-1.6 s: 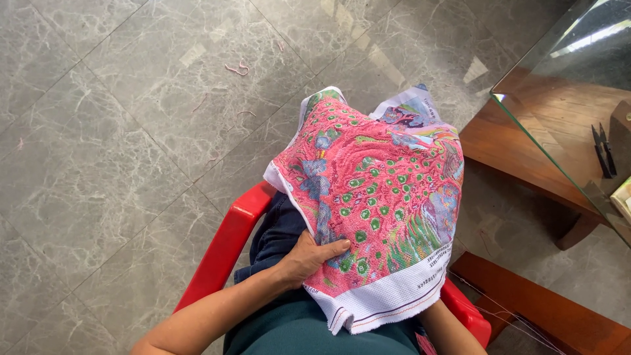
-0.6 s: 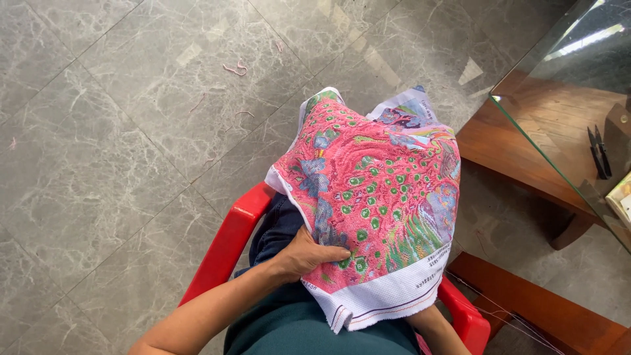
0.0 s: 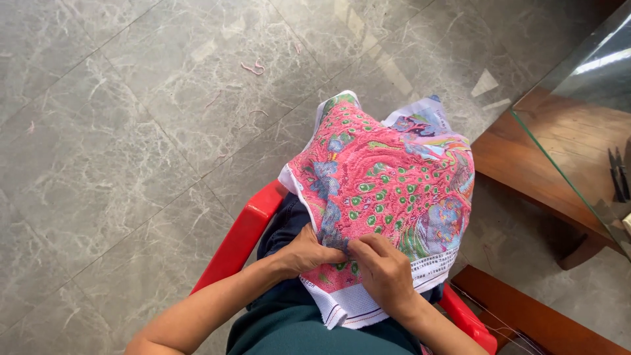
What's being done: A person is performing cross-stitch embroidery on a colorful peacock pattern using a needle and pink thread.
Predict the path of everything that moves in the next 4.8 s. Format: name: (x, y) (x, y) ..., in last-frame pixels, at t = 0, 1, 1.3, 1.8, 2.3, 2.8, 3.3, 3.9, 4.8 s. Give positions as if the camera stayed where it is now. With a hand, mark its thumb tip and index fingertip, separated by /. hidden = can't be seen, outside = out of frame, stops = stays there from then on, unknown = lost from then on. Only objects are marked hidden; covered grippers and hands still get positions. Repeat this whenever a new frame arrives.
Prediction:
needle with pink thread: (349, 247) (360, 241) (356, 240) (355, 240) (356, 240) (356, 240) (356, 239) (358, 240) (359, 253)
left hand: (348, 255)/(351, 227) (345, 245)/(344, 221) (346, 245)/(348, 224) (347, 246)/(348, 224) (350, 245)/(354, 223) (350, 245)/(353, 222) (350, 245)/(353, 223) (352, 239)/(353, 223) (360, 256)/(361, 223)
right hand: (355, 247)/(351, 243) (372, 247)/(365, 243) (364, 247)/(358, 239) (363, 246)/(358, 240) (366, 242)/(360, 242) (365, 246)/(359, 241) (365, 244)/(359, 242) (364, 240)/(358, 244) (361, 252)/(358, 244)

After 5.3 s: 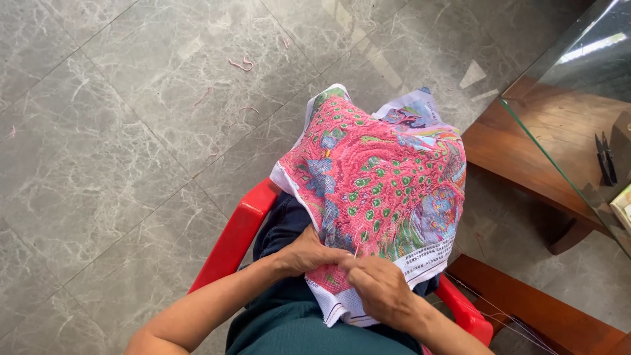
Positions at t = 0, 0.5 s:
needle with pink thread: (355, 255) (379, 278)
right hand: (356, 277)/(351, 275) (390, 312)/(386, 292)

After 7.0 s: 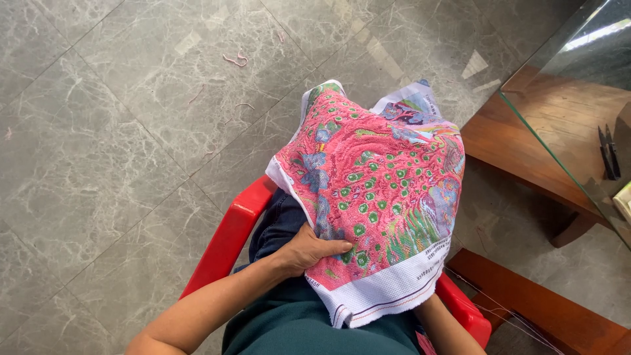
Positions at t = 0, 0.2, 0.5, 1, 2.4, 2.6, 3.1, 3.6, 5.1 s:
needle with pink thread: hidden hidden hidden (349, 246) (356, 242) (355, 242) (356, 240) (357, 238) (375, 279)
left hand: (356, 244)/(355, 223) (353, 246)/(352, 225) (350, 249)/(346, 213) (350, 248)/(350, 226) (349, 244)/(351, 220) (349, 243)/(351, 217) (350, 243)/(353, 221) (354, 237)/(353, 218) (351, 258)/(354, 224)

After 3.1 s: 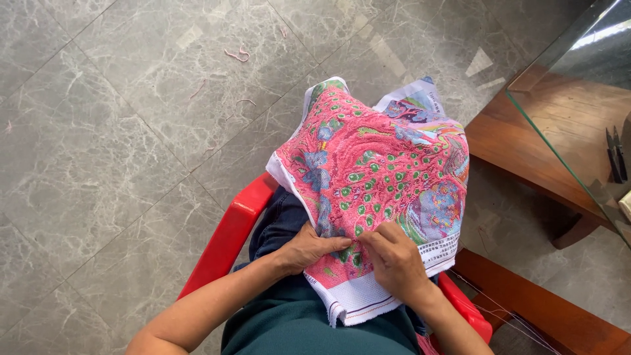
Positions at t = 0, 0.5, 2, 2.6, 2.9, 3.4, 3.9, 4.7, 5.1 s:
needle with pink thread: (357, 239) (358, 236) (375, 278) (362, 249) stops
left hand: (350, 241)/(354, 219) (355, 236)/(354, 216) (351, 256)/(355, 222) (352, 255)/(356, 221) (352, 255)/(354, 221) (356, 253)/(356, 217) (355, 246)/(358, 228) (361, 248)/(365, 231) (359, 242)/(363, 226)
right hand: (362, 240)/(360, 238) (364, 236)/(358, 241) (403, 311)/(396, 307) (370, 248)/(365, 241) (373, 247)/(364, 244) (374, 239)/(369, 243) (364, 239)/(364, 245) stops

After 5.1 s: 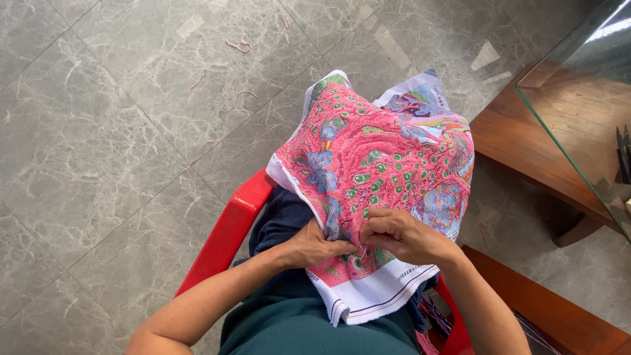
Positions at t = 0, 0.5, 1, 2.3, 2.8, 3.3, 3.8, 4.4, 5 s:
needle with pink thread: (362, 246) (362, 246) (363, 245) (363, 243) (364, 244) (362, 243) (363, 244) (357, 247) (354, 258)
left hand: (358, 240)/(362, 224) (353, 239)/(356, 219) (355, 240)/(361, 223) (354, 237)/(359, 219) (354, 239)/(356, 221) (353, 238)/(359, 219) (354, 238)/(361, 222) (354, 245)/(359, 227) (353, 259)/(360, 226)
right hand: (364, 239)/(363, 246) (362, 240)/(361, 247) (367, 237)/(363, 245) (366, 233)/(365, 246) (366, 235)/(365, 247) (366, 239)/(361, 242) (368, 237)/(360, 246) (367, 239)/(357, 236) (357, 267)/(350, 265)

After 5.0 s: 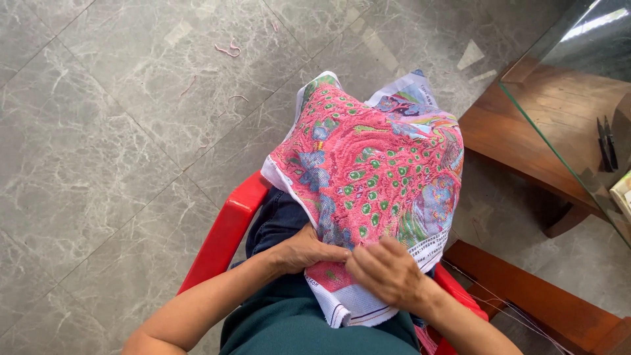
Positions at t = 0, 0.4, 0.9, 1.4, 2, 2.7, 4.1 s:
needle with pink thread: (351, 253) (372, 291) (389, 286) (358, 252) (350, 267) (349, 238) (366, 247)
left hand: (350, 255)/(356, 222) (352, 256)/(359, 226) (351, 254)/(354, 219) (350, 256)/(353, 224) (335, 242)/(325, 250) (334, 242)/(337, 241) (362, 234)/(358, 237)
right hand: (355, 262)/(347, 261) (396, 322)/(390, 331) (375, 261)/(371, 266) (361, 248)/(363, 250) (352, 284)/(351, 281) (364, 234)/(363, 234) (375, 255)/(374, 261)

